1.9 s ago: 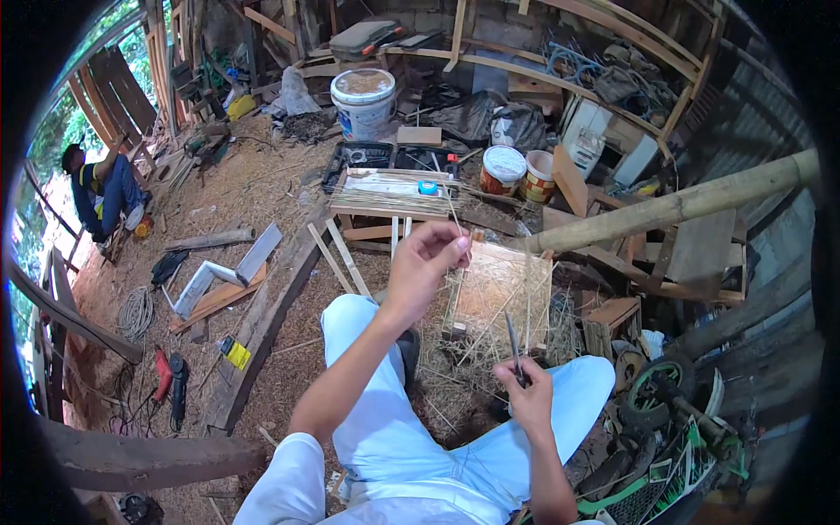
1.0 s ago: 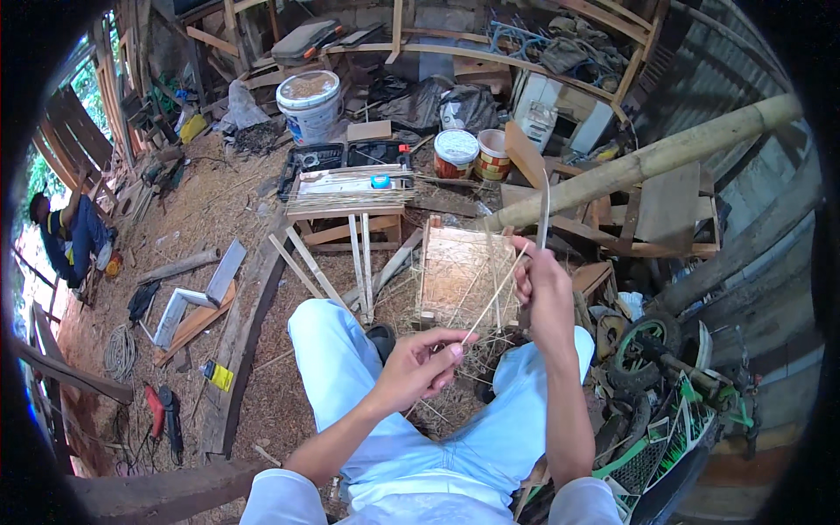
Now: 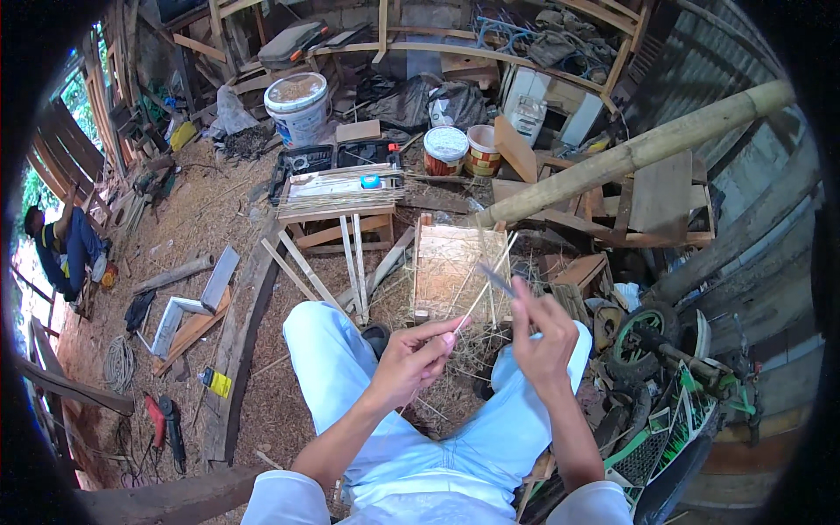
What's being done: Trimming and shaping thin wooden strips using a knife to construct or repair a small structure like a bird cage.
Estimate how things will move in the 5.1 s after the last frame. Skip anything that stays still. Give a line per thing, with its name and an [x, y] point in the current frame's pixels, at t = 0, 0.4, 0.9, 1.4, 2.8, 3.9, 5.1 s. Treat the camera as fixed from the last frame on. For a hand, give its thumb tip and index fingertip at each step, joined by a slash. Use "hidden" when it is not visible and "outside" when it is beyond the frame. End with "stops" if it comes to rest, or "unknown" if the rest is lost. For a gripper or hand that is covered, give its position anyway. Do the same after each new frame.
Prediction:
small knife with dark handle: [513, 293] [537, 279] [499, 309] [511, 300] [548, 266] [475, 334] [439, 328]
thin bamboo strip: [459, 327] [446, 319] [452, 327] [453, 332] [443, 337] [400, 220] [408, 282]
left hand: [452, 336]/[466, 318] [440, 330]/[452, 310] [438, 345]/[457, 318] [441, 343]/[461, 320] [432, 350]/[447, 324] [403, 218]/[403, 211] [408, 284]/[407, 278]
right hand: [518, 303]/[520, 280] [539, 285]/[542, 268] [511, 312]/[512, 289] [515, 310]/[515, 288] [549, 275]/[548, 262] [450, 320]/[449, 315] [442, 333]/[447, 333]

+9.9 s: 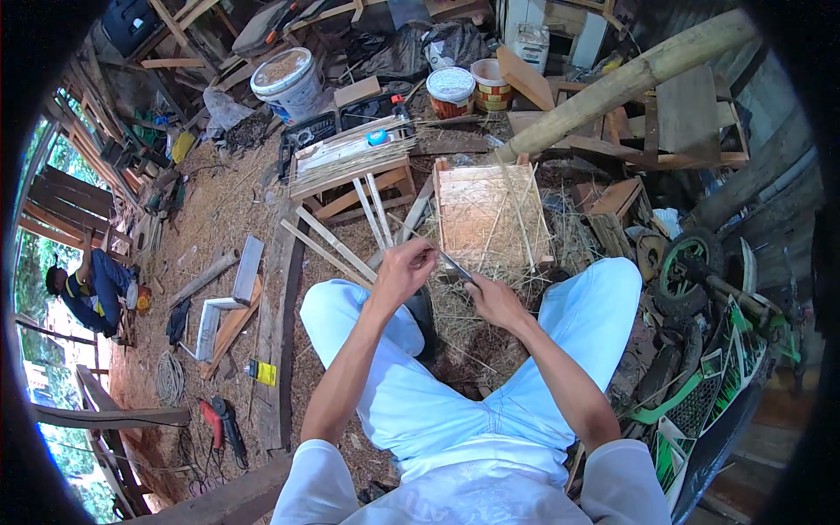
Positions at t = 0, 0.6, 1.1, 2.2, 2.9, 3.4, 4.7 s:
thin bamboo strip: [433, 249] [436, 250] [438, 251] [431, 242] [420, 247] stops
right hand: [473, 285]/[477, 281] [478, 283]/[481, 280] [478, 284]/[482, 283] [470, 297]/[472, 292] [460, 303]/[461, 295] [472, 309]/[471, 300] [469, 304]/[469, 299]

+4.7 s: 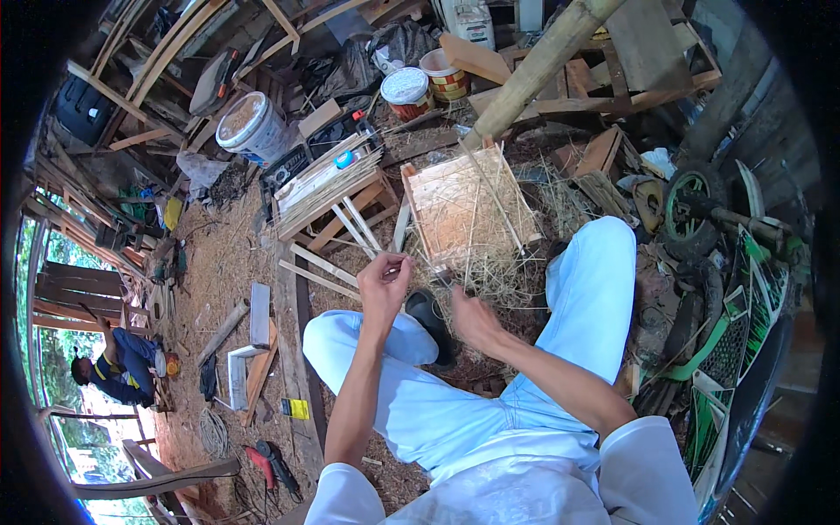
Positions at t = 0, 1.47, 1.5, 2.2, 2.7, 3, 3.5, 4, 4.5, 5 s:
small knife with dark handle: [450, 287] [462, 285] [463, 283] [467, 255] [468, 241] [473, 237] [467, 234] [474, 242] [482, 258] [472, 257]
thin bamboo strip: [402, 259] [398, 252] [394, 248] [404, 225] [417, 194] [427, 191] [482, 195] [503, 203] [487, 178] [502, 183]
left hand: [407, 256]/[406, 256] [401, 251]/[400, 251] [396, 248]/[395, 246] [408, 239]/[409, 231] [430, 245]/[434, 237] [436, 247]/[440, 239] [449, 257]/[452, 251] [459, 259]/[463, 252] [451, 252]/[460, 253] [452, 252]/[460, 255]
right hand: [465, 302]/[465, 296] [470, 296]/[470, 288] [470, 295]/[471, 287] [448, 268]/[451, 267] [468, 240]/[461, 240] [469, 238]/[462, 233] [462, 240]/[452, 235] [470, 237]/[464, 246] [477, 251]/[466, 249] [462, 251]/[453, 238]

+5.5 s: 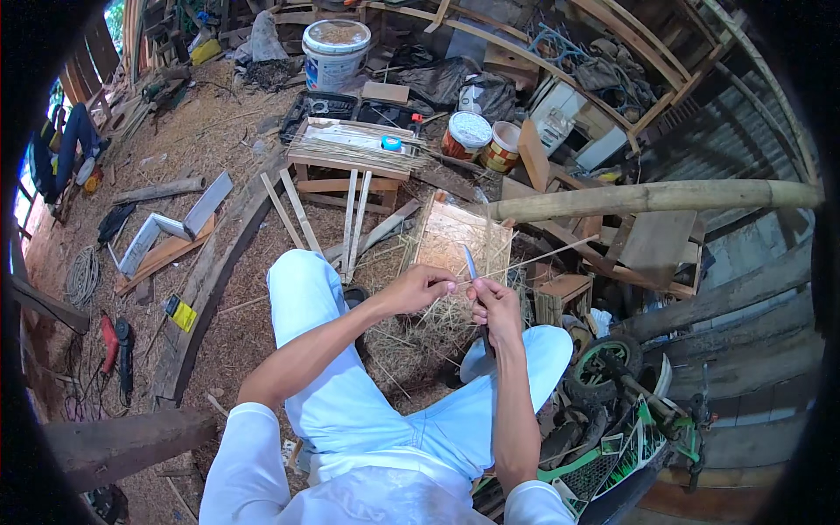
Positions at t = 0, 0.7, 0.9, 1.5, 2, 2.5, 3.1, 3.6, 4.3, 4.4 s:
small knife with dark handle: [476, 286] [474, 292] [503, 296] [493, 293] [517, 301] [456, 290] [456, 312] [455, 306] [451, 302] [449, 297]
thin bamboo strip: [511, 268] [514, 279] [502, 284] [507, 287] [501, 282] [449, 255] [418, 237] [427, 232] [435, 236] [435, 236]
left hand: [455, 284]/[457, 285] [457, 286]/[461, 282] [447, 286]/[451, 282] [445, 284]/[449, 280] [440, 275]/[442, 270] [439, 243]/[442, 237] [416, 239]/[421, 231] [422, 229]/[429, 222] [429, 235]/[437, 227] [430, 236]/[437, 227]
right hand: [479, 278]/[472, 279] [483, 279]/[472, 281] [505, 279]/[493, 277] [499, 283]/[486, 275] [523, 283]/[510, 275] [472, 268]/[458, 260] [462, 294]/[454, 288] [460, 296]/[455, 285] [454, 295]/[453, 282] [452, 294]/[451, 278]

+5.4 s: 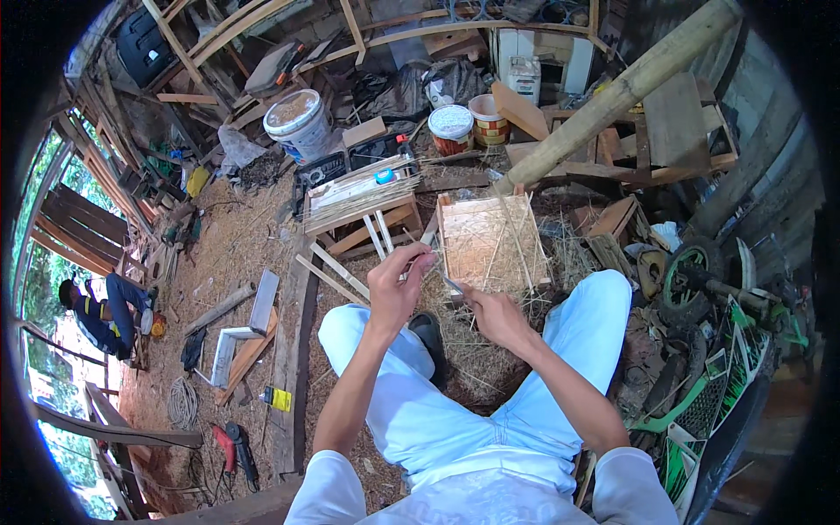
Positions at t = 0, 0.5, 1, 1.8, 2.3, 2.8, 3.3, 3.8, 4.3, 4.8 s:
thin bamboo strip: [432, 256] [435, 258] [435, 256] [440, 278] stops
left hand: [426, 254]/[428, 246] [432, 255]/[433, 246] [432, 253]/[433, 245] [440, 277]/[440, 274] [437, 277]/[438, 275] [432, 275]/[433, 272] [432, 274]/[432, 271] [433, 276]/[435, 273] stops
right hand: [478, 297]/[467, 284] [483, 301]/[465, 281] [484, 300]/[469, 281] [470, 314]/[462, 287] [474, 318]/[463, 289] [481, 315]/[473, 288] [464, 313]/[457, 287] [477, 313]/[465, 291] [479, 316]/[467, 293] [465, 307]/[459, 286]

